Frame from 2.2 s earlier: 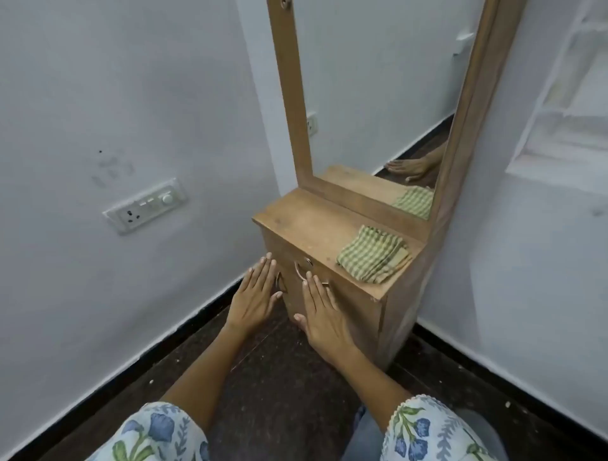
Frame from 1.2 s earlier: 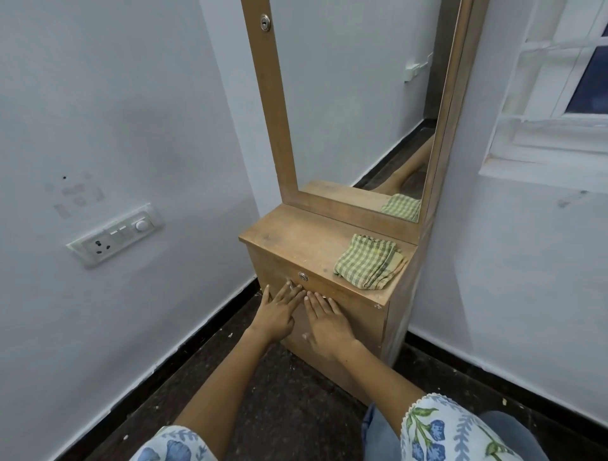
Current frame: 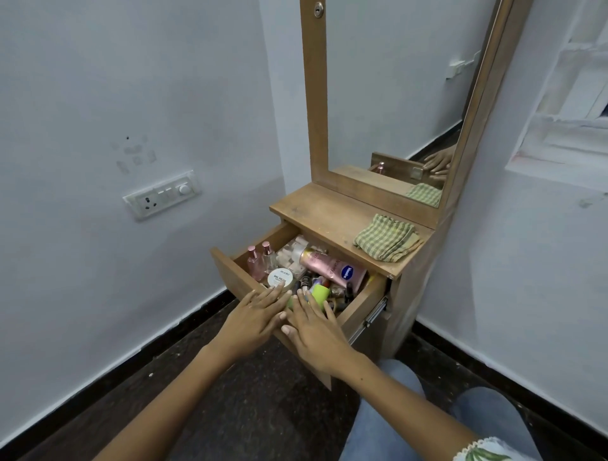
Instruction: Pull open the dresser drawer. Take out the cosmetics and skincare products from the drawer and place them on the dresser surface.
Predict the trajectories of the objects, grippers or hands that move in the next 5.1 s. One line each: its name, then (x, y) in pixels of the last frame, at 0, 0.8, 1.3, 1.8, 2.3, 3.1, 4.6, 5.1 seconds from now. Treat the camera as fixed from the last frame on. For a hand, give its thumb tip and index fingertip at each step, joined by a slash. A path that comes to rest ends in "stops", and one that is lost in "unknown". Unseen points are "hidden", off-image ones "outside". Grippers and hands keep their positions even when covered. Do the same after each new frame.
lime green cylindrical stick: (319, 295) (319, 295) (319, 295) (305, 316) (298, 278) (329, 203) (358, 194) (358, 194)
dark nail polish with white label: hidden hidden hidden hidden (315, 324) (361, 208) (370, 202) (370, 202)
pink perfume bottle: (255, 263) (255, 263) (255, 263) (255, 263) (255, 263) (255, 263) (255, 263) (240, 263)
clear perfume bottle with pink cap: (269, 258) (269, 258) (269, 258) (269, 258) (269, 258) (269, 258) (269, 258) (253, 263)
left hand: (283, 313)/(291, 287) (267, 330)/(275, 305) (295, 291)/(293, 283) (305, 325)/(293, 305) (301, 292)/(291, 277) (336, 216)/(325, 203) (234, 272)/(232, 253) (234, 264)/(236, 261)
right hand: (288, 324)/(294, 290) (264, 345)/(277, 310) (312, 295)/(309, 292) (329, 295)/(328, 283) (313, 322)/(314, 307) (366, 203)/(369, 190) (261, 277)/(260, 259) (258, 266)/(257, 257)

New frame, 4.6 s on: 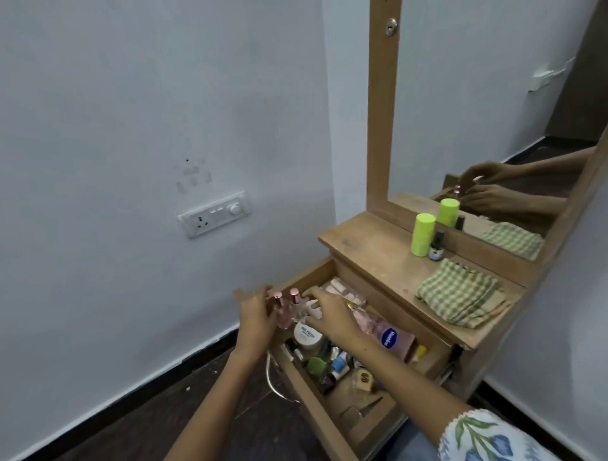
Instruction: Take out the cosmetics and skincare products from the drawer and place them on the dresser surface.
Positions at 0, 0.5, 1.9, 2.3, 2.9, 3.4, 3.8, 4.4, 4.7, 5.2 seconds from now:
pink perfume bottle: (282, 311) (284, 305) (382, 239) (400, 222) (407, 227) stops
clear perfume bottle with pink cap: (298, 305) (297, 304) (407, 248) (408, 246) (394, 240) (385, 226) (395, 223) stops
blue lip balm with lilac cap: (338, 364) (338, 364) (338, 364) (338, 364) (338, 364) (338, 364) (338, 364) (338, 364) (338, 364) (338, 334)
left hand: (275, 311)/(275, 289) (276, 302)/(279, 298) (385, 233)/(385, 218) (408, 221)/(403, 207) (398, 251)/(397, 241) (387, 235)/(383, 229) (391, 235)/(389, 226) (341, 325)/(350, 314) (334, 327)/(343, 317) (344, 332)/(347, 321)
right hand: (304, 320)/(304, 298) (301, 304)/(301, 294) (405, 250)/(415, 229) (403, 247)/(416, 228) (388, 244)/(397, 219) (419, 251)/(419, 235) (423, 259)/(424, 247) (373, 327)/(365, 321) (360, 344)/(350, 335) (357, 331)/(347, 315)

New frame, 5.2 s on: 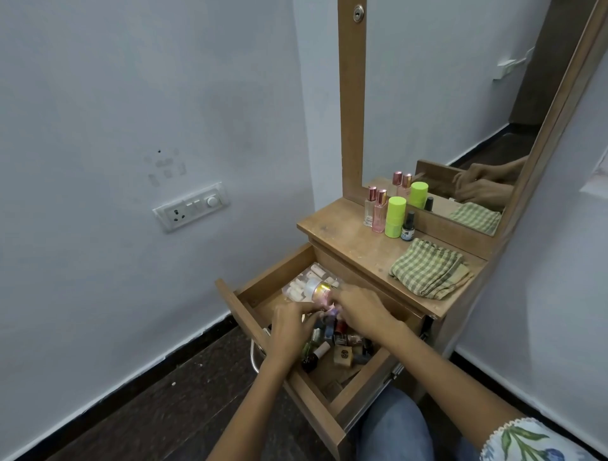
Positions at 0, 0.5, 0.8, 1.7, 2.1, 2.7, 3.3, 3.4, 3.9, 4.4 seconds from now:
blue lip balm with lilac cap: (318, 316) (313, 295) (317, 295) (377, 228) (388, 229) stops
dark brown nail polish with black cap: hidden hidden (363, 339) (405, 234) stops
square yellow nail polish: (344, 355) (344, 355) (344, 355) (344, 355) (344, 355) (344, 355) (340, 347) (339, 331) (321, 306) (317, 302)
left hand: (323, 312)/(326, 301) (317, 303)/(315, 294) (320, 306)/(318, 295) (379, 236)/(376, 230) (388, 237)/(387, 229) (349, 277)/(349, 261) (336, 322)/(333, 304) (340, 328)/(336, 308) (328, 315)/(323, 302) (324, 308)/(316, 297)
right hand: (336, 310)/(326, 296) (340, 307)/(335, 283) (356, 340)/(358, 325) (403, 234)/(405, 222) (399, 235)/(405, 224) (360, 304)/(357, 295) (341, 331)/(342, 320) (337, 320)/(337, 308) (346, 326)/(343, 307) (349, 334)/(342, 328)

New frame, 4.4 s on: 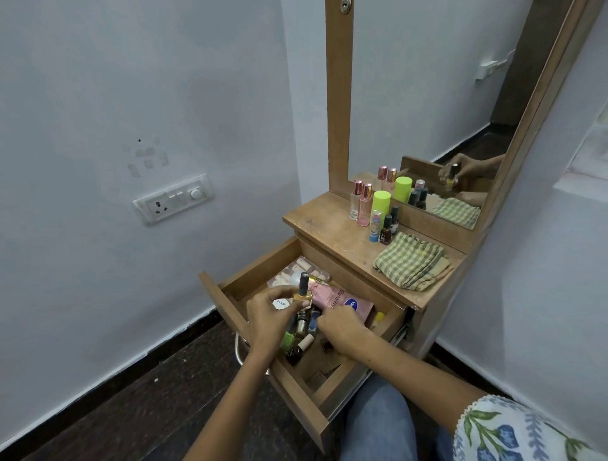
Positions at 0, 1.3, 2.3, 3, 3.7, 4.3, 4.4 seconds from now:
square yellow nail polish: (302, 295) (368, 227) stops
square beige nail polish with black cap: (317, 379) hidden hidden (324, 332) (286, 281) (315, 253) (327, 244)
dark nail polish with white cap: (300, 349) hidden hidden hidden (299, 352) (362, 247) (372, 242)
left hand: (309, 301)/(301, 289) (367, 236)/(362, 226) (319, 372)/(320, 364) (323, 331)/(320, 322) (288, 292)/(277, 279) (318, 259)/(310, 250) (328, 251)/(321, 243)
right hand: (334, 326)/(327, 320) (375, 243)/(383, 226) (332, 323)/(329, 313) (342, 310)/(341, 301) (310, 339)/(306, 330) (362, 250)/(371, 230) (372, 242)/(382, 226)

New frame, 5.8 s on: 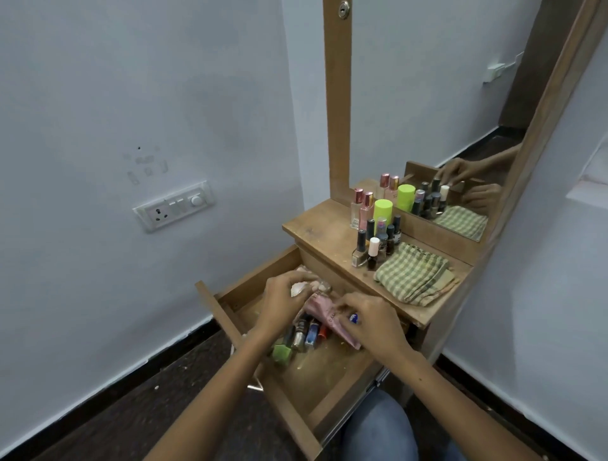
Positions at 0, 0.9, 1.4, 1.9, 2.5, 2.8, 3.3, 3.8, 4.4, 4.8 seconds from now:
small blue bottle: (312, 334) (317, 349) (319, 357) (288, 305) (279, 300) (287, 286) (344, 242) (352, 242) stops
metallic tube with dark cap: (299, 335) (299, 335) (299, 335) (299, 335) (297, 343) (322, 314) (361, 288) (366, 284) (328, 268) (330, 232)
left hand: (316, 285)/(318, 277) (296, 322)/(299, 316) (315, 334)/(310, 325) (291, 314)/(286, 307) (285, 307)/(278, 296) (294, 297)/(289, 286) (346, 249)/(345, 238) (343, 250)/(336, 235) (334, 273)/(333, 269) (337, 239)/(333, 231)
right hand: (338, 315)/(334, 305) (316, 340)/(308, 339) (339, 323)/(332, 315) (340, 322)/(334, 312) (305, 342)/(295, 336) (323, 319)/(324, 298) (360, 294)/(361, 270) (364, 289)/(370, 271) (345, 279)/(344, 275) (330, 316)/(330, 312)

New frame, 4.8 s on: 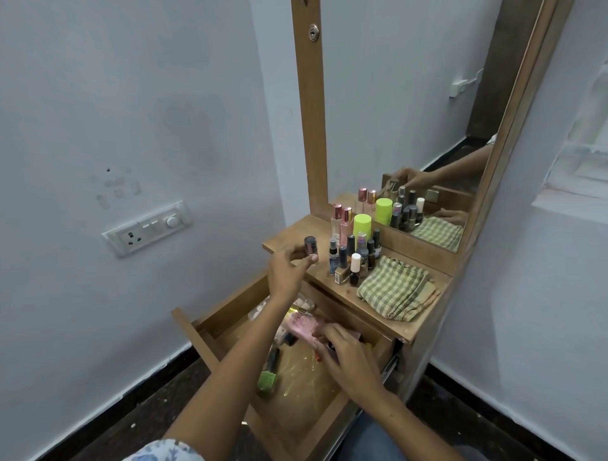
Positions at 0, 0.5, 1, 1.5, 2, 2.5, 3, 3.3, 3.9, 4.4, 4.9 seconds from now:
metallic tube with dark cap: (311, 250) (324, 254) (325, 254) (325, 254) (325, 254) (325, 254) (325, 254) (325, 254) (325, 254) hidden hidden
green nail polish with black cap: (268, 378) (268, 378) (268, 378) (272, 381) (263, 328) (237, 306) (243, 308) (247, 310) (316, 263) (327, 262) (324, 264)
small black and silver bottle: (243, 370) (243, 370) (243, 370) (243, 370) (243, 370) (243, 370) (256, 372) (279, 368) (347, 288) (349, 278) (349, 276)
left hand: (318, 257)/(314, 249) (320, 266)/(318, 252) (267, 333)/(270, 324) (267, 334)/(267, 321) (268, 343)/(267, 320) (247, 314)/(240, 304) (250, 317)/(243, 307) (254, 319)/(247, 306) (321, 268)/(314, 258) (325, 270)/(323, 262) (316, 302)/(317, 294)
right hand: (314, 339)/(314, 333) (316, 343)/(317, 336) (293, 360)/(287, 349) (283, 362)/(275, 359) (268, 331)/(265, 317) (258, 362)/(247, 353) (266, 372)/(266, 362) (287, 369)/(281, 347) (343, 291)/(349, 265) (340, 284)/(350, 268) (342, 285)/(359, 268)

